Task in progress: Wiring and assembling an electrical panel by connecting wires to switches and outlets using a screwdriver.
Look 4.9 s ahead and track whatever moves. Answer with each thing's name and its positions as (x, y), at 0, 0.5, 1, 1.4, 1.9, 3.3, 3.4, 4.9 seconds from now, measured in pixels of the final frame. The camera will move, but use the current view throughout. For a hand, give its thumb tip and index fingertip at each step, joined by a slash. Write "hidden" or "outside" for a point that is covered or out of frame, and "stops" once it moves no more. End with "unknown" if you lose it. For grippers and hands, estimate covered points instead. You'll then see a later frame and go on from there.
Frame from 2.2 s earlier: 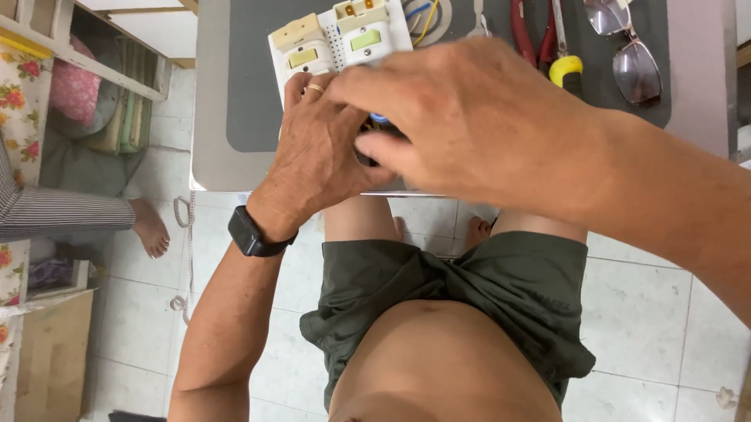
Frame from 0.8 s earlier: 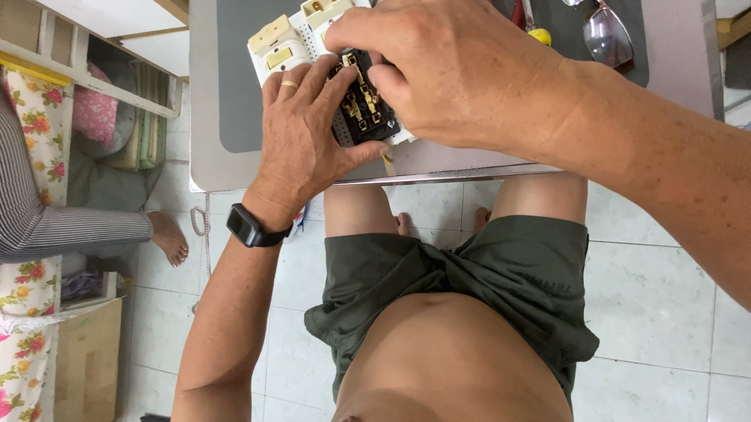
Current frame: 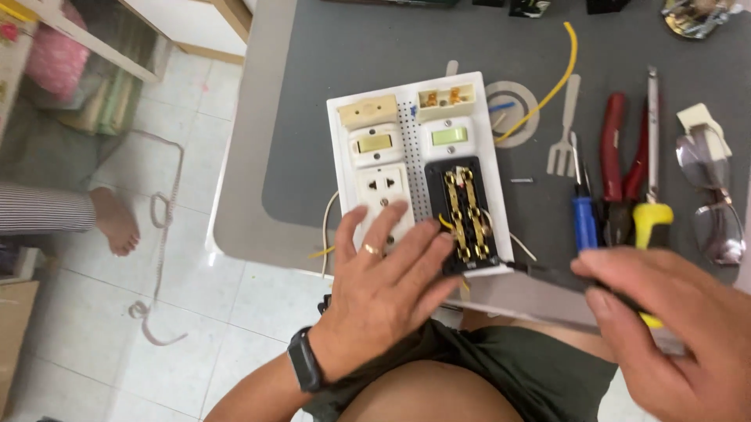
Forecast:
black precision screwdriver with blue cap: (569, 281) (556, 268) (601, 298) hidden hidden (577, 270) (569, 262) outside
white electrical panel with switches and outlets: (417, 182) (413, 169) (434, 183) (438, 190) (441, 201) (423, 189) (420, 187) (428, 188)
small silver screw: (522, 181) (522, 181) (522, 181) (522, 181) (522, 181) (522, 181) (522, 181) (558, 147)
small silver screw: (494, 260) (494, 260) (494, 260) (494, 272) hidden (492, 273) (491, 275) (503, 285)
left hand: (464, 276)/(451, 236) (460, 269)/(454, 220) (460, 274)/(489, 203) (467, 283)/(493, 213) (470, 288)/(494, 222) (462, 288)/(476, 205) (462, 289)/(475, 204) (516, 142)/(518, 156)
right hand: (599, 292)/(585, 256) (595, 286)/(578, 249) (610, 273)/(580, 249) (569, 257)/(563, 265) unknown

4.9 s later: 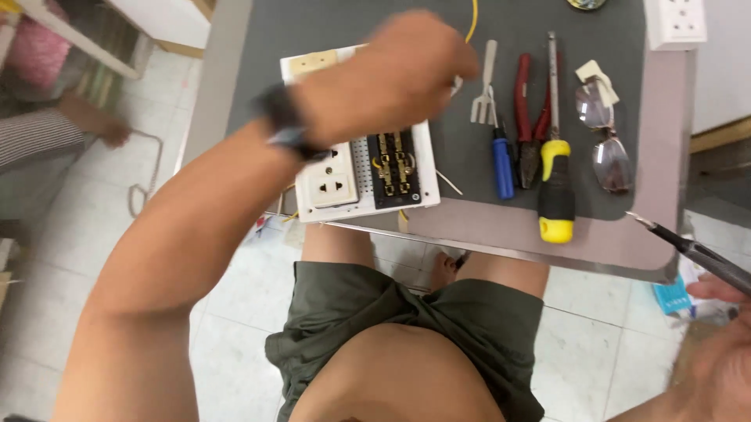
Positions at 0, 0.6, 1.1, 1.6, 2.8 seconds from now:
black precision screwdriver with blue cap: (706, 258) (470, 127) (459, 119) (511, 97) (616, 194)
small silver screw: (456, 84) hidden hidden (470, 150) (499, 117)
left hand: (428, 85)/(429, 95) (368, 112)/(385, 87) (350, 95)/(407, 60) (346, 104)/(361, 82) (488, 110)/(500, 114)
right hand: outside/(701, 291) (470, 119)/(480, 97) (451, 112)/(457, 76) (512, 102)/(522, 39) (653, 204)/(704, 180)

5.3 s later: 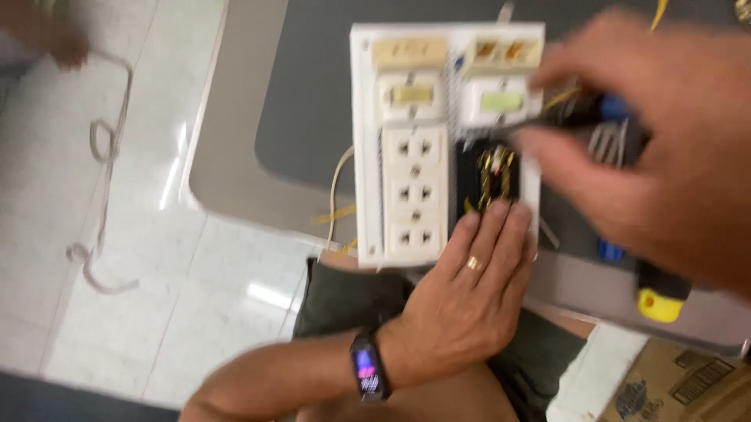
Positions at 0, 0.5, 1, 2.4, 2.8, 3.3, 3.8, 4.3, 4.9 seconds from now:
black precision screwdriver with blue cap: hidden hidden (548, 138) hidden (537, 166) (552, 147) (571, 138) (609, 187) hidden
small silver screw: hidden hidden (475, 180) hidden hidden (482, 171) (486, 165) (481, 153) (481, 153)
left hand: (521, 279)/(534, 232) (542, 291)/(543, 250) (533, 294)/(540, 251) (542, 294)/(540, 263) (541, 290)/(549, 258) (543, 293)/(545, 263) (550, 331)/(564, 296) (484, 270)/(512, 246) (483, 142)/(471, 156)

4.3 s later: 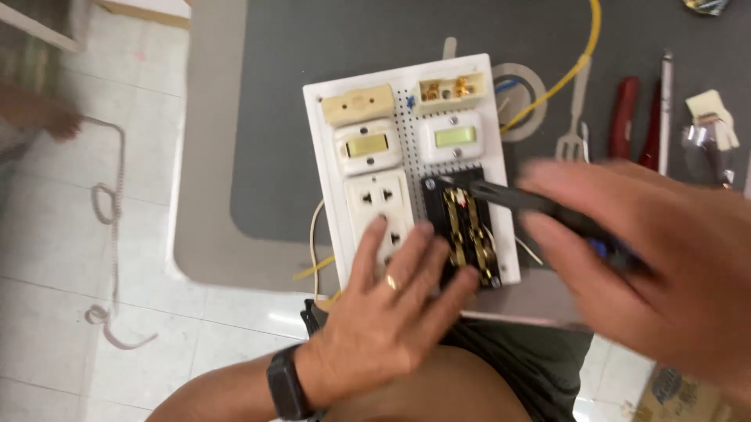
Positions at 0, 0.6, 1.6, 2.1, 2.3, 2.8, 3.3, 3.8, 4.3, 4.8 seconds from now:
black precision screwdriver with blue cap: (542, 209) hidden (479, 335) (523, 363) (525, 357) (530, 342) (536, 321) (527, 301) (525, 295) (524, 262)
white electrical panel with switches and outlets: (413, 182) (412, 178) (412, 178) (412, 178) (412, 178) (429, 190) (413, 150) (420, 151) (418, 165) (423, 183)
small silver screw: (431, 184) (431, 184) (413, 165) (418, 137) (420, 124) hidden hidden hidden (432, 177) (432, 177)
left hand: (444, 301)/(469, 273) (409, 189)/(408, 198) (409, 154)/(395, 169) (420, 131)/(380, 156) (416, 100)/(410, 108) (417, 103)/(413, 112) (433, 133)/(427, 135) (426, 134)/(414, 176) (474, 247)/(466, 212) (488, 302)/(465, 241)
right hand: (535, 221)/(525, 177) (560, 304)/(550, 298) (513, 327)/(506, 318) (533, 361)/(515, 364) (567, 364)/(542, 337) (508, 374)/(507, 300) (480, 317)/(504, 248) (467, 294)/(493, 234) (468, 279)/(492, 234) outside

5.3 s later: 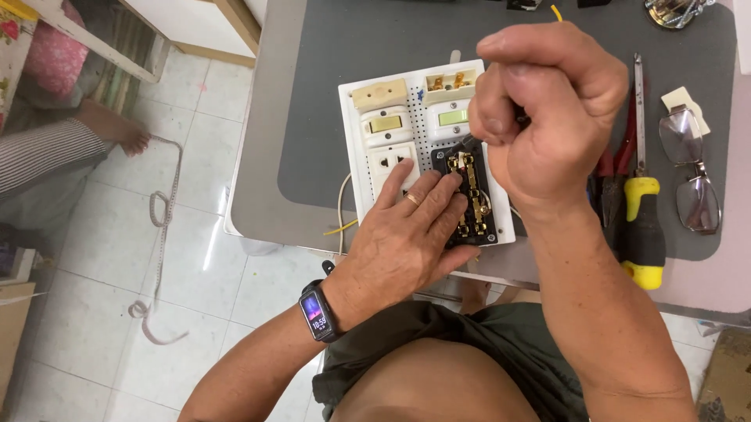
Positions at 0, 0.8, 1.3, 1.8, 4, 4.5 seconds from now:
black precision screwdriver with blue cap: (493, 131) (490, 122) (457, 132) (455, 119) hidden hidden
white electrical panel with switches and outlets: (427, 158) (427, 156) (423, 161) (425, 168) (422, 169) (407, 166)
left hand: (482, 250)/(460, 199) (482, 248)/(462, 199) (481, 247)/(463, 199) (481, 253)/(462, 205) (475, 260)/(465, 209) (468, 254)/(458, 206)
right hand: (509, 72)/(484, 54) (535, 50)/(517, 27) (464, 81)/(445, 62) (443, 124)/(489, 99) (485, 143)/(497, 161) (495, 140)/(491, 163)

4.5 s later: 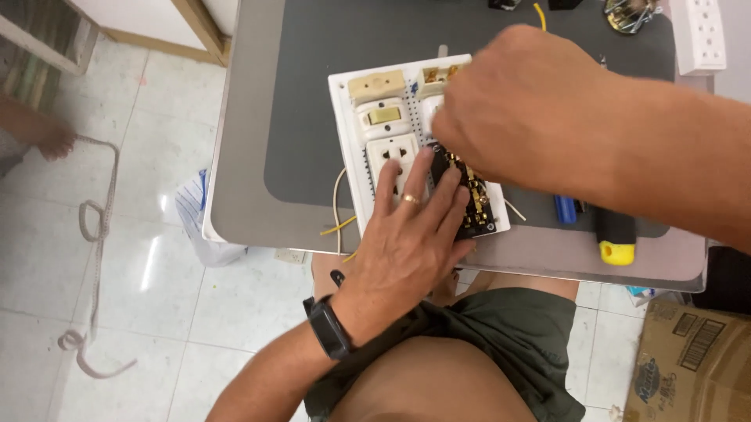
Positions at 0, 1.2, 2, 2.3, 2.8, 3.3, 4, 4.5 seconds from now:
right hand: (498, 124)/(493, 147) (461, 141)/(483, 165) (486, 104)/(483, 128) (484, 123)/(487, 144) (479, 125)/(492, 143) (480, 122)/(490, 149) (517, 139)/(491, 133) (563, 263)/(601, 252)

